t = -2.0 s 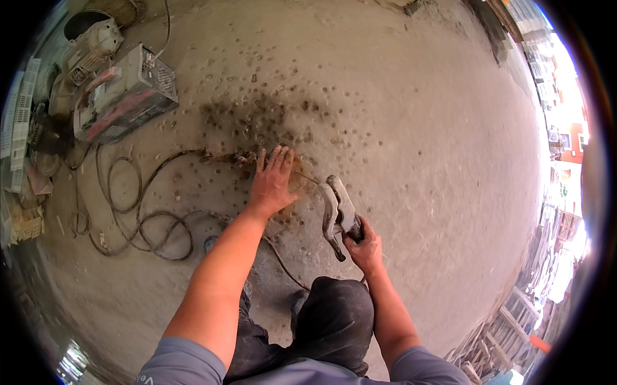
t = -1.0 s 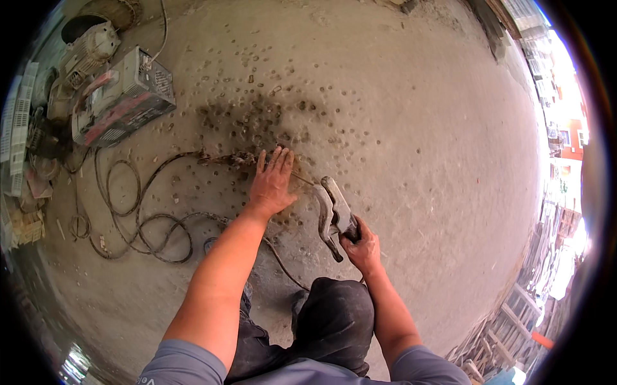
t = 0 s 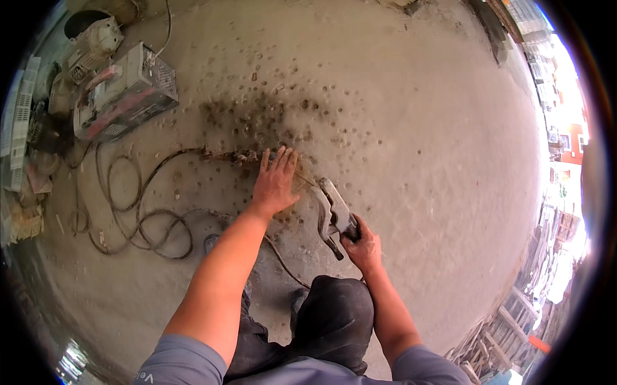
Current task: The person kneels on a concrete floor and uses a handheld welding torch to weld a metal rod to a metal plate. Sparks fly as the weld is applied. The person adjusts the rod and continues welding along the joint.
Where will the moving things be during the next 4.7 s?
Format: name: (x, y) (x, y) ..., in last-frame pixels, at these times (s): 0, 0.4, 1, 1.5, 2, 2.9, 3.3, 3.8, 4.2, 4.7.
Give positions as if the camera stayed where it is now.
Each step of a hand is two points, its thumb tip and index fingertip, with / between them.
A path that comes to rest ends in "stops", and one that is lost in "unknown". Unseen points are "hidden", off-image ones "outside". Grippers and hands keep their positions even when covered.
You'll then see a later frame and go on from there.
left hand: (297, 196)/(294, 152) (295, 193)/(288, 151) (295, 188)/(285, 146) (300, 197)/(294, 154) (299, 194)/(294, 151) (298, 189)/(288, 148) (295, 183)/(280, 145) (298, 193)/(291, 151) (299, 195)/(292, 151) (303, 184)/(292, 146)

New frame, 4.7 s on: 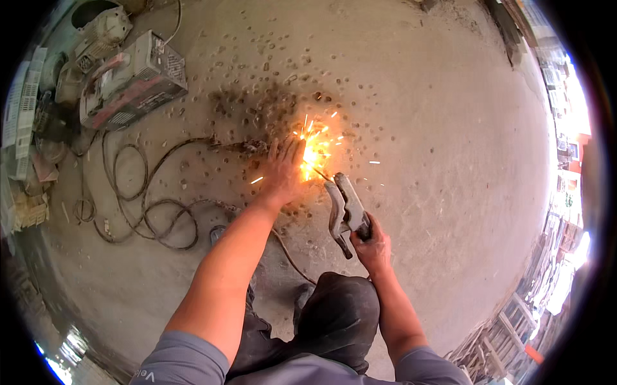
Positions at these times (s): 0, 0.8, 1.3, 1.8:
left hand: (314, 177)/(304, 138) (304, 178)/(295, 137) (304, 184)/(299, 140) (309, 188)/(305, 142)

